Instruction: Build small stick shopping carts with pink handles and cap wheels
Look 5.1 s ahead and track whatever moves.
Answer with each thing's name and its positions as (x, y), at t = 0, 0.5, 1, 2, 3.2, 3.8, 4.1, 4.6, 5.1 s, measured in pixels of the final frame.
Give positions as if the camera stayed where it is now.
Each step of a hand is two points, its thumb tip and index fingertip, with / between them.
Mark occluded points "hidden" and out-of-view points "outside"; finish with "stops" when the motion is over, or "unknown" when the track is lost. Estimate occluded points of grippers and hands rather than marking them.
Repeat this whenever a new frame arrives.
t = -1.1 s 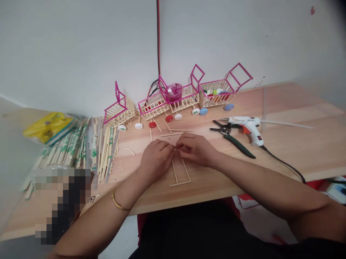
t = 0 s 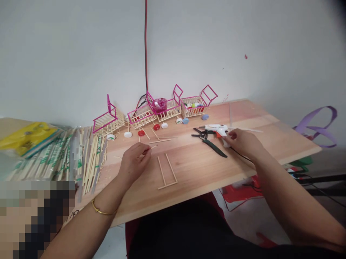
dark green-handled cutting pliers: (209, 142) (209, 142) (206, 140) (159, 149) (165, 158) (165, 163) (164, 161) (165, 158) (165, 157)
white hot glue gun: (220, 130) (227, 122) stops
short wooden stick: (152, 147) (151, 146) (143, 144) (152, 147) (153, 157) (155, 161) (154, 159) (157, 157) (157, 155)
left hand: (149, 150)/(151, 152) (148, 150)/(150, 151) (144, 144)/(144, 145) (152, 148)/(152, 151) (155, 168)/(161, 152) (155, 174)/(164, 157) (155, 170)/(162, 154) (160, 168)/(165, 151) (159, 167)/(163, 151)
right hand: (224, 136)/(228, 137) (228, 127)/(233, 127) (208, 147)/(210, 137) (166, 158)/(159, 142) (171, 163)/(156, 152) (171, 168)/(161, 159) (169, 166)/(159, 157) (169, 160)/(159, 154) (169, 161)/(164, 156)

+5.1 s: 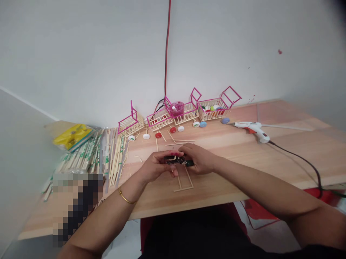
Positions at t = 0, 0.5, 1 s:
dark green-handled cutting pliers: (181, 160) (181, 160) (202, 133)
short wooden stick: (174, 158) (173, 157) (158, 146)
left hand: (176, 170)/(180, 154) (173, 169)/(176, 153) (159, 149)/(156, 136)
right hand: (185, 164)/(180, 159) (185, 163)/(179, 156) (202, 140)/(204, 133)

